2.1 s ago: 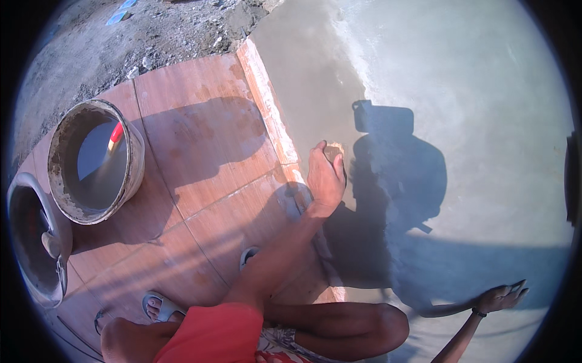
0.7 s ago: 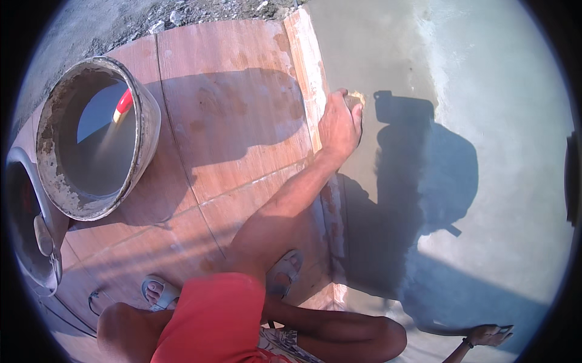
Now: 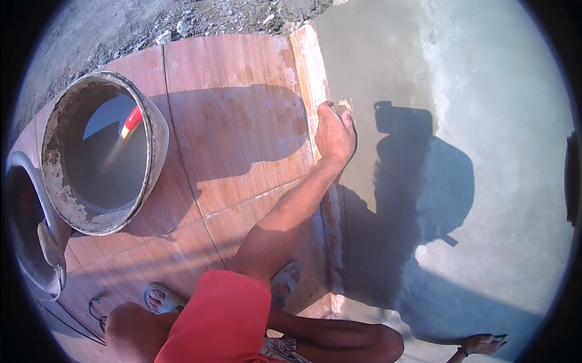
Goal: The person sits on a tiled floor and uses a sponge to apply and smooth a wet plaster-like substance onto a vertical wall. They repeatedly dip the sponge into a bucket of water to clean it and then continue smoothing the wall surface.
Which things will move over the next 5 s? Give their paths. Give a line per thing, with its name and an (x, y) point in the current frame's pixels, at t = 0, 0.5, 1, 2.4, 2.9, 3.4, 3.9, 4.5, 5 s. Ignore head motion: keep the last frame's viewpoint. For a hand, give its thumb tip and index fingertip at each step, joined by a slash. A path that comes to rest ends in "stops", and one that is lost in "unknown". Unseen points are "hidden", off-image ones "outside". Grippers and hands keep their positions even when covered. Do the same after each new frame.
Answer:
small flat plastering trowel with wooden block handle: (343, 111) (372, 83) (344, 60) (368, 164) (364, 180) (364, 149) (406, 191) (410, 185) (372, 216)
left hand: (350, 111)/(332, 103) (366, 79)/(347, 65) (354, 63)/(334, 54) (368, 162)/(355, 151) (368, 172)/(368, 167) (365, 151)/(363, 145) (403, 187)/(405, 180) (407, 200)/(407, 195) (368, 220)/(364, 183)
right hand: (490, 338)/(506, 335) (491, 336)/(507, 334) (492, 336)/(506, 334) (298, 302)/(292, 293) (292, 295)/(287, 285) (290, 293)/(285, 285) (291, 291)/(286, 283) (290, 290)/(284, 283) (285, 281)/(280, 276)

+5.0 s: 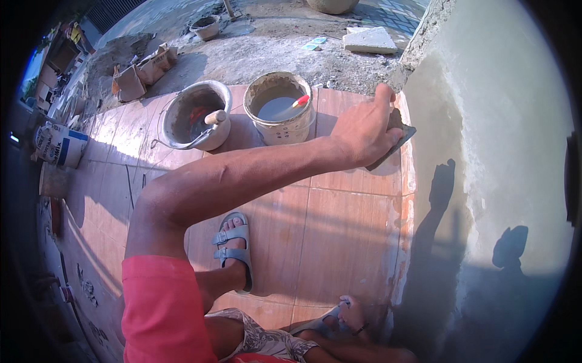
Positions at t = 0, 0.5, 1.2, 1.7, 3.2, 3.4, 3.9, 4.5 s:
small flat plastering trowel with wooden block handle: (396, 136) (260, 94) (238, 90) (211, 88) (193, 128) (188, 130) (230, 89) (410, 188)
left hand: (392, 135)/(381, 107) (264, 97)/(261, 86) (244, 86)/(246, 77) (221, 80)/(223, 79) (194, 129)/(196, 124) (192, 130)/(193, 128) (231, 75)/(252, 77) (407, 171)/(415, 170)
right hand: (340, 304)/(339, 300) (347, 291)/(347, 282) (333, 311)/(329, 315) (339, 310)/(334, 312) (339, 303)/(334, 305) (339, 303)/(334, 305) (336, 306)/(331, 307) (333, 313)/(327, 311)

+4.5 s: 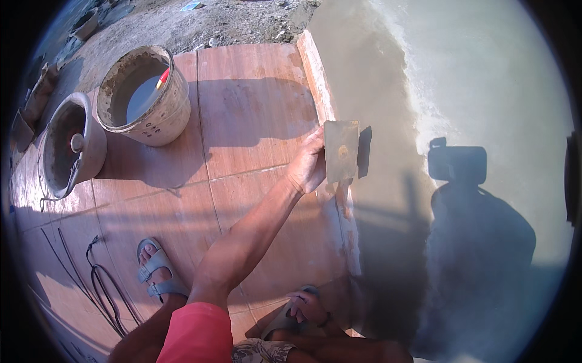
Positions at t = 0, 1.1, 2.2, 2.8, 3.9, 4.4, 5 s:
small flat plastering trowel with wooden block handle: (341, 152) (362, 128) (375, 117) (357, 166) (388, 102) (380, 182) (137, 66)
left hand: (333, 130)/(344, 127) (371, 132)/(359, 119) (384, 126)/(372, 108) (345, 146)/(355, 143) (389, 114)/(365, 104) (381, 187)/(362, 165) (138, 67)/(132, 52)

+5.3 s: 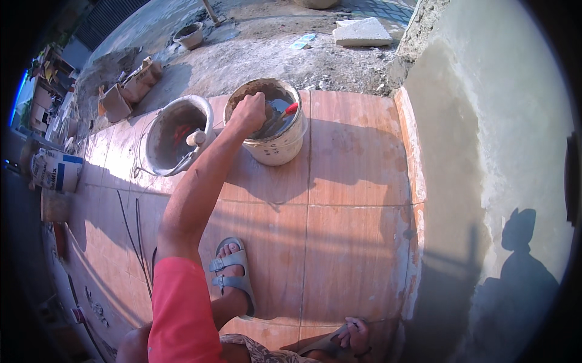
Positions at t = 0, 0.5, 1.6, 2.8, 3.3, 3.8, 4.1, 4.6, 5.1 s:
small flat plastering trowel with wooden block handle: (268, 118) (272, 92) (232, 94) (480, 201) (450, 196) (479, 240) (477, 247) (472, 219) (469, 289)
left hand: (260, 114)/(258, 104) (270, 102)/(259, 83) (240, 103)/(219, 98) (476, 201)/(462, 179) (463, 205)/(445, 187) (479, 234)/(466, 209) (477, 244)/(472, 225) (478, 239)/(473, 223) (470, 280)/(470, 266)

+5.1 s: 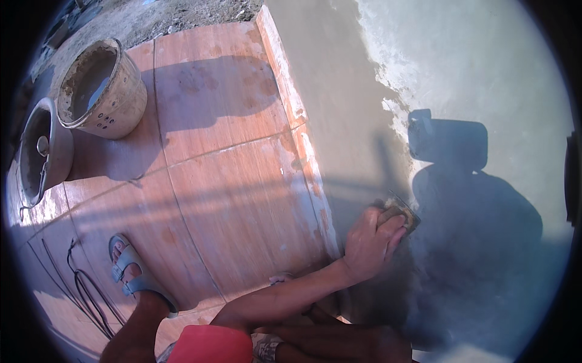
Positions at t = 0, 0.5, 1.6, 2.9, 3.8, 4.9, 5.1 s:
small flat plastering trowel with wooden block handle: (398, 217) (389, 158) (317, 110) (343, 211) (351, 200) (358, 207) (347, 223)
left hand: (395, 205)/(390, 188) (391, 182)/(382, 164) (327, 125)/(315, 115) (348, 213)/(338, 201) (350, 198)/(340, 186) (362, 219)/(352, 204) (352, 222)/(342, 209)

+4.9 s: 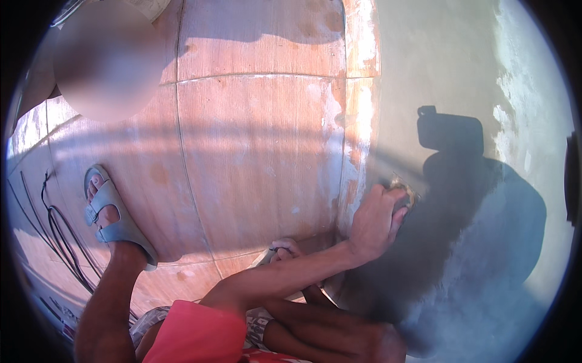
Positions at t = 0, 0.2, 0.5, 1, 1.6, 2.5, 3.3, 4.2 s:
small flat plastering trowel with wooden block handle: (401, 197) (381, 208) (417, 232) (413, 199) (460, 234) (450, 186) (386, 38) (407, 173)
left hand: (400, 211)/(397, 192) (386, 209)/(381, 191) (414, 234)/(417, 215) (416, 201)/(415, 178) (446, 238)/(460, 227) (452, 186)/(459, 164) (384, 33)/(357, 17) (417, 196)/(402, 170)

